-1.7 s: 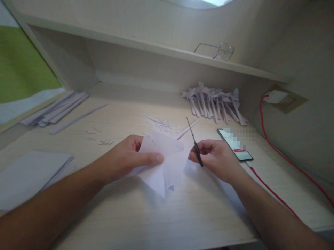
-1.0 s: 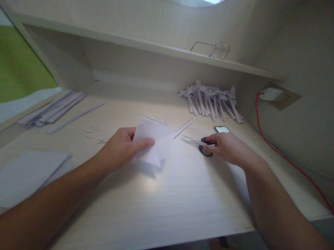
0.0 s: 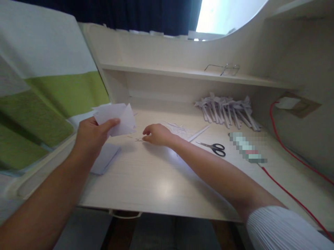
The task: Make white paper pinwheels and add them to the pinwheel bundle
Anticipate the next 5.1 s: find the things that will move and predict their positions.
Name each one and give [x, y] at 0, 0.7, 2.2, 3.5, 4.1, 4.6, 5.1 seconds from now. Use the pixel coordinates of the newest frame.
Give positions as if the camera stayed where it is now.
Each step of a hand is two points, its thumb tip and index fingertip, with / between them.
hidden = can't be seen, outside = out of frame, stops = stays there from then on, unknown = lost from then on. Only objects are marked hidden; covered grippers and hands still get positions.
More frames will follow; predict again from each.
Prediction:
white paper pinwheel sheet: [116, 119] [99, 119] [188, 148] [186, 161] [186, 160] [187, 160] [186, 164]
left hand: [123, 119]/[118, 117] [106, 119]/[102, 117] [189, 147]/[186, 149] [190, 148]/[191, 151] [191, 148]/[191, 151] [191, 147]/[191, 151] [190, 150]/[191, 154]
right hand: [145, 138]/[144, 135] [127, 133]/[129, 131] [202, 142]/[201, 142] [195, 150]/[194, 150] [194, 151]/[195, 151] [195, 150]/[195, 151] [193, 153]/[193, 156]

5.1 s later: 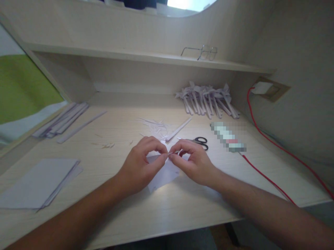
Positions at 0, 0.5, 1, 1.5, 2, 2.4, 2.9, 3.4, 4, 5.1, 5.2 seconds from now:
white paper pinwheel sheet: [162, 171] [163, 169] [164, 167] [163, 166] [164, 170] [163, 172] [161, 171] [163, 177] [159, 159] [165, 169] [165, 169]
short wooden toothpick piece: hidden hidden hidden [170, 146] [171, 149] [171, 150] [170, 154] [167, 160] [176, 146] [172, 148] [172, 149]
left hand: [166, 154]/[167, 158] [169, 155]/[169, 159] [168, 156]/[169, 160] [164, 152]/[163, 155] [164, 152]/[162, 154] [165, 152]/[162, 154] [167, 154]/[163, 157] [168, 158]/[166, 161] [160, 142]/[157, 134] [164, 151]/[168, 152] [165, 151]/[168, 153]
right hand: [171, 155]/[171, 159] [173, 156]/[173, 159] [174, 155]/[174, 159] [176, 148]/[171, 149] [173, 153]/[172, 147] [172, 152]/[172, 150] [170, 157]/[170, 156] [170, 162]/[170, 159] [175, 149]/[176, 145] [175, 149]/[174, 148] [175, 149]/[173, 149]

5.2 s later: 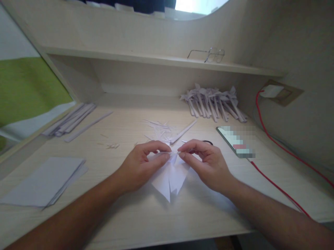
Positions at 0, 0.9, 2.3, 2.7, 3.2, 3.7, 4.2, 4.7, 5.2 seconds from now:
white paper pinwheel sheet: [170, 174] [166, 179] [167, 175] [167, 178] [166, 182] [165, 183] [165, 182] [166, 175] [167, 174]
short wooden toothpick piece: [177, 153] [176, 155] [175, 155] [173, 157] stops
left hand: [170, 155]/[173, 157] [172, 155]/[171, 159] [170, 156]/[168, 154] [170, 157]/[169, 156] [171, 156]/[172, 158] [170, 158]/[169, 159] [170, 161]/[169, 161] [164, 159]/[169, 159] [165, 158]/[169, 158]
right hand: [180, 153]/[178, 153] [180, 156]/[178, 156] [177, 157]/[178, 155] [175, 159]/[176, 158] [175, 161]/[175, 158] [174, 161]/[174, 161] [174, 161]/[174, 159] [175, 159]/[174, 160] [177, 160]/[176, 161]

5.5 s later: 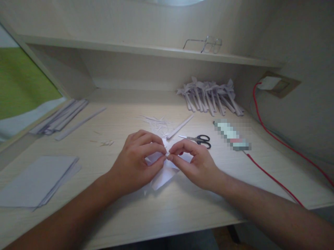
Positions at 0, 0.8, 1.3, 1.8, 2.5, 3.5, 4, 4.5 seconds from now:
white paper pinwheel sheet: [164, 171] [166, 148] [163, 159] [164, 160] [165, 163] [163, 167] [161, 175] [166, 148]
left hand: [161, 155]/[167, 156] [156, 145]/[160, 143] [163, 150]/[167, 152] [166, 150]/[168, 153] [168, 152]/[170, 156] [165, 154]/[167, 155] [168, 161]/[168, 160] [156, 134]/[149, 138]
right hand: [171, 157]/[170, 156] [176, 146]/[175, 144] [174, 153]/[171, 154] [174, 153]/[172, 153] [175, 154]/[173, 155] [172, 157]/[170, 158] [173, 166]/[164, 166] [178, 146]/[174, 144]

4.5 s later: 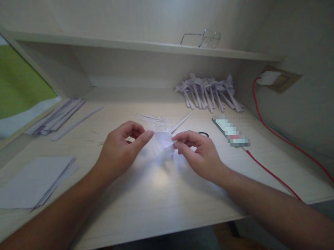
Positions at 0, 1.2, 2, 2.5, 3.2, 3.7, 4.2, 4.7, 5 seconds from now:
white paper pinwheel sheet: [163, 146] [164, 155] [164, 151] [166, 148] [165, 152] [164, 160] [163, 163] [164, 159] [164, 158]
left hand: [153, 132]/[146, 136] [161, 148]/[164, 150] [161, 149]/[164, 148] [161, 151]/[165, 149] [161, 151]/[165, 150] [163, 157]/[166, 157] stops
right hand: [176, 144]/[172, 142] [174, 149]/[168, 149] [177, 149]/[172, 148] [180, 151]/[175, 150] [178, 151]/[174, 151] [174, 155]/[173, 156] [170, 159]/[169, 162] [175, 155]/[172, 156] [175, 156]/[171, 157]

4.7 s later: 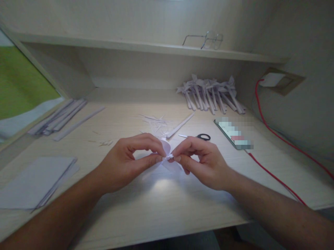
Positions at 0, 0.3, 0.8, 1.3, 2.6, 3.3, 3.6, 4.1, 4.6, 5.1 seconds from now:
white paper pinwheel sheet: [165, 161] [165, 161] [165, 161] [165, 159] [163, 156] [165, 158] [165, 158] [165, 158] [163, 148] [168, 138]
left hand: [163, 158]/[167, 159] [164, 159]/[168, 159] [163, 157]/[169, 159] [163, 156]/[169, 157] [160, 151]/[161, 152] [158, 155]/[165, 156] [159, 155]/[164, 156] [162, 156]/[167, 156] [163, 153]/[156, 156] [176, 161]/[175, 133]
right hand: [176, 158]/[173, 159] [177, 158]/[173, 160] [175, 158]/[173, 158] [174, 156]/[173, 158] [179, 157]/[172, 158] [178, 156]/[172, 159] [176, 158]/[171, 158] [174, 159]/[167, 154] [177, 156]/[168, 154] [179, 145]/[178, 139]

